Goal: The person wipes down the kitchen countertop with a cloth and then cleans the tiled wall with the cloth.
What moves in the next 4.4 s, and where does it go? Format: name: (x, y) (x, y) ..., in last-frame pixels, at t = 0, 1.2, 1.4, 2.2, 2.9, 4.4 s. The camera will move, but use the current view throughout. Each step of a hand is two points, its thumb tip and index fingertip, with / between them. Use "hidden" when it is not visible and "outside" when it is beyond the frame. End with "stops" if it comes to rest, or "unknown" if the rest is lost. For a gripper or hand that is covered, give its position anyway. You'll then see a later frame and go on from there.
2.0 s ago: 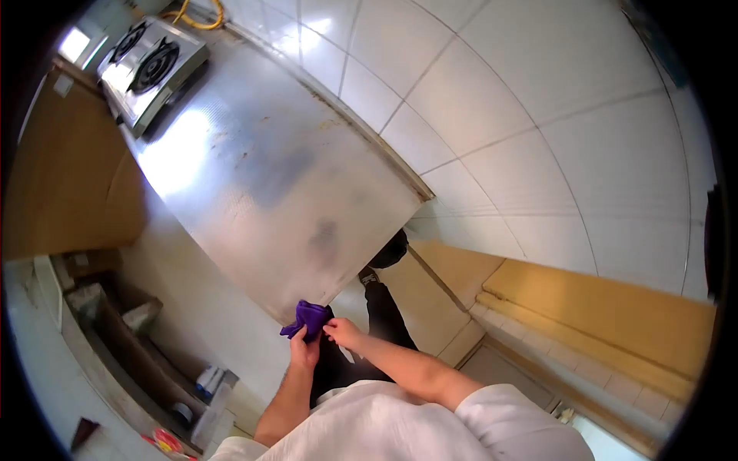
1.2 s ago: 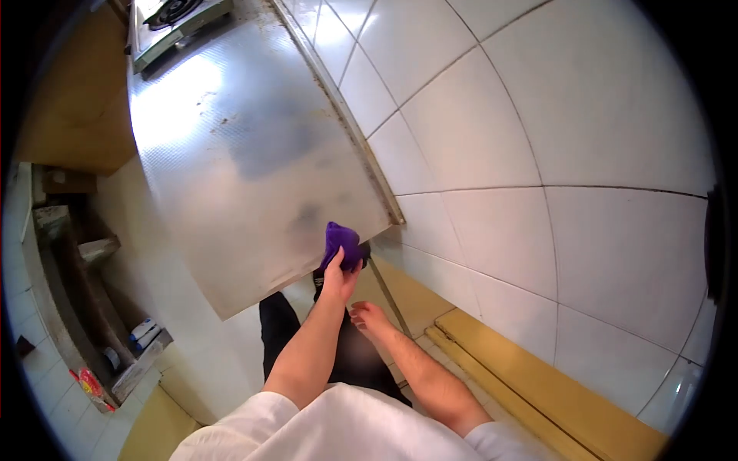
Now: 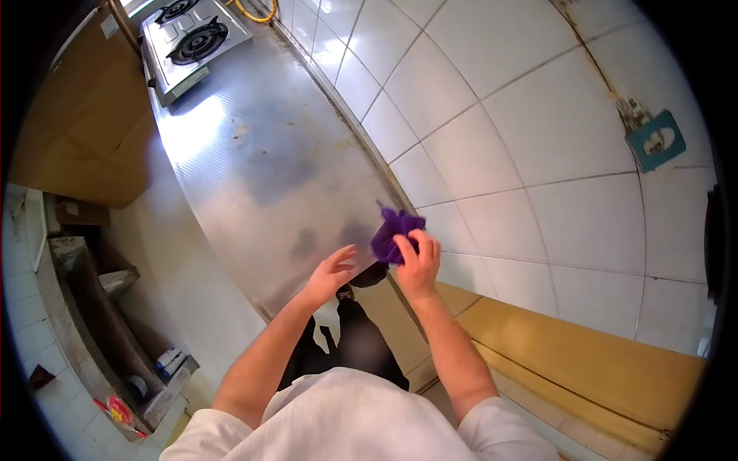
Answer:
purple cloth: (395, 234) (359, 136) (345, 116) (412, 227) (362, 150) (388, 194)
left hand: (349, 273)/(353, 249) (351, 258)/(347, 230) (351, 260)/(347, 230) (346, 263)/(348, 232) (354, 265)/(348, 231) (355, 263)/(348, 231)
right hand: (404, 249)/(399, 239) (351, 145)/(349, 124) (338, 126)/(334, 106) (405, 245)/(411, 218) (360, 162)/(356, 158) (391, 207)/(386, 201)

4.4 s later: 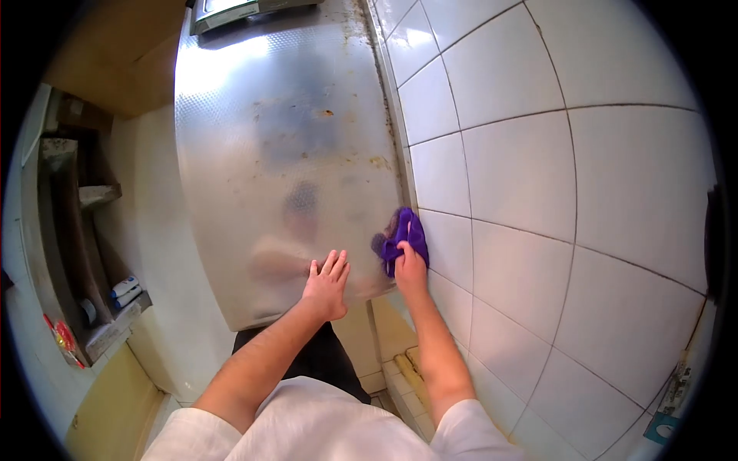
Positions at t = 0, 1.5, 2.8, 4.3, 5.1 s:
purple cloth: (405, 240) (400, 166) (400, 165) (413, 278) (247, 334)
left hand: (340, 304)/(346, 265) (341, 303)/(344, 265) (341, 303)/(344, 264) (347, 304)/(346, 264) (197, 332)/(223, 322)
right hand: (401, 255)/(399, 245) (408, 168)/(405, 161) (403, 172)/(403, 156) (414, 291)/(414, 279) (293, 336)/(276, 316)

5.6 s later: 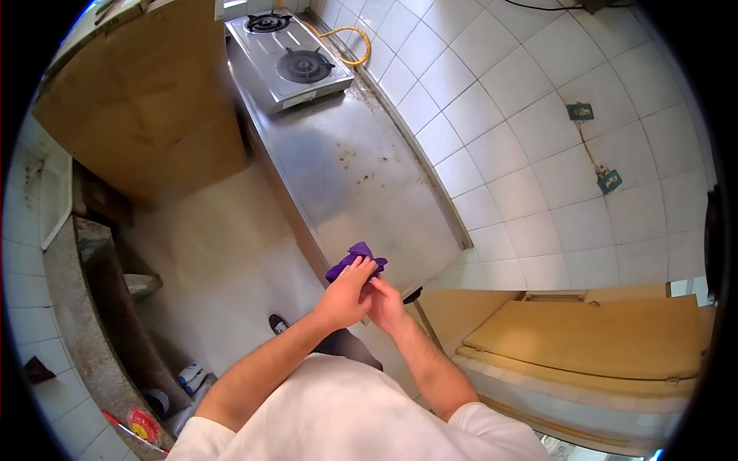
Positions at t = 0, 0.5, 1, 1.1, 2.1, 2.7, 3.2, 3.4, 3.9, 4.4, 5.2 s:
purple cloth: (357, 262) (407, 197) (432, 158) (431, 163) (397, 102) (400, 106) (441, 179) (445, 178) (458, 203) (459, 204) (386, 87)
left hand: (367, 292)/(373, 261) (402, 212)/(419, 199) (428, 172)/(436, 166) (423, 172)/(432, 166) (388, 96)/(393, 97) (393, 110)/(400, 104) (436, 184)/(443, 178) (438, 184)/(445, 177) (453, 205)/(458, 202) (455, 208)/(459, 207) (380, 89)/(385, 89)
right hand: (372, 279)/(359, 264) (420, 209)/(409, 205) (429, 171)/(441, 165) (432, 175)/(438, 163) (390, 108)/(395, 100) (394, 115)/(400, 109) (442, 194)/(448, 187) (446, 196)/(452, 187) (454, 214)/(460, 209) (456, 214)/(462, 210) (380, 93)/(382, 93)

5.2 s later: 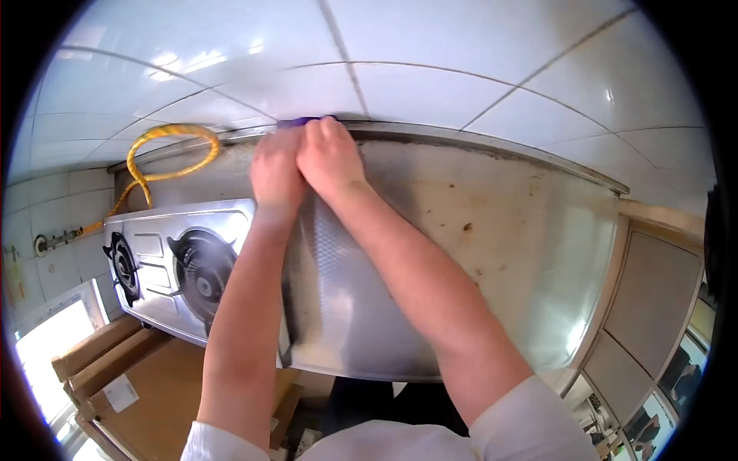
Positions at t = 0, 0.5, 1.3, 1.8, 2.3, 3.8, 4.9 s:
purple cloth: (300, 123) (363, 127) (536, 158) (649, 116) (508, 144) (655, 96) (619, 170)
left hand: (303, 146)/(306, 131) (380, 159)/(371, 126) (539, 202)/(545, 159) (604, 180)/(644, 104) (493, 203)/(507, 146) (637, 189)/(674, 120) (609, 215)/(623, 173)
right hand: (311, 147)/(312, 140) (389, 150)/(388, 140) (544, 173)/(547, 163) (667, 118)/(656, 116) (517, 156)/(512, 149) (661, 97)/(633, 114) (625, 169)/(609, 176)

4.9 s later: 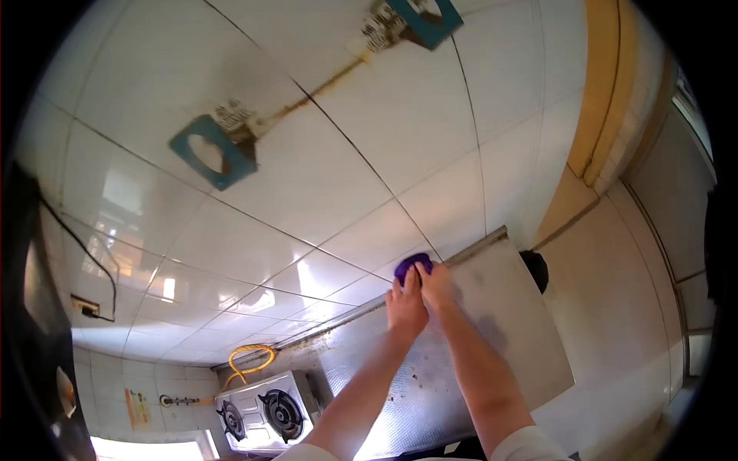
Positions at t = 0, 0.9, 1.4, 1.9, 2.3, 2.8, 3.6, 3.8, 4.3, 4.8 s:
purple cloth: (413, 267) (372, 270) (371, 262) (422, 260) (394, 247) (340, 174) (561, 85) (530, 86) (476, 224) (502, 135)
left hand: (421, 297)/(412, 268) (390, 300)/(369, 272) (393, 298)/(375, 270) (438, 289)/(422, 263) (419, 282)/(389, 257) (411, 209)/(351, 179) (586, 131)/(567, 87) (552, 134)/(531, 95) (508, 239)/(481, 223) (545, 161)/(504, 135)
right hand: (415, 263)/(424, 269) (371, 269)/(386, 269) (366, 258)/(379, 261) (420, 256)/(430, 257) (387, 245)/(402, 244) (340, 178)/(367, 169) (565, 77)/(572, 85) (536, 76)/(545, 82) (481, 221)/(494, 215) (505, 120)/(519, 128)

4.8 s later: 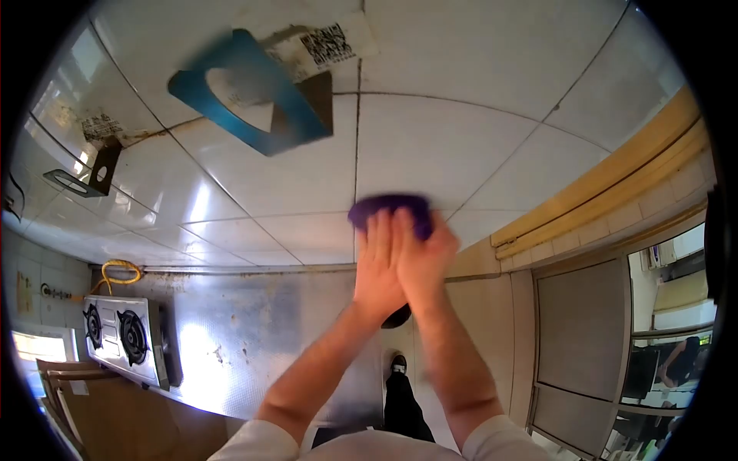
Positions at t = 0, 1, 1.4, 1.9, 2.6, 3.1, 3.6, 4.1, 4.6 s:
purple cloth: (391, 213) (440, 222) (453, 212) (462, 228) (467, 239) (526, 189) (461, 241) (484, 228) (482, 229)
left hand: (423, 258)/(395, 214) (458, 271)/(447, 222) (443, 252)/(452, 215) (462, 267)/(464, 232) (460, 269)/(464, 241) (529, 229)/(526, 190) (467, 273)/(463, 241) (489, 264)/(490, 230) (489, 269)/(490, 231)
right hand: (400, 206)/(413, 218) (453, 217)/(453, 223) (470, 209)/(474, 218) (474, 225)/(474, 231) (479, 237)/(481, 239) (536, 204)/(535, 213) (471, 240)/(465, 249) (495, 229)/(486, 237) (492, 228)/(489, 238)

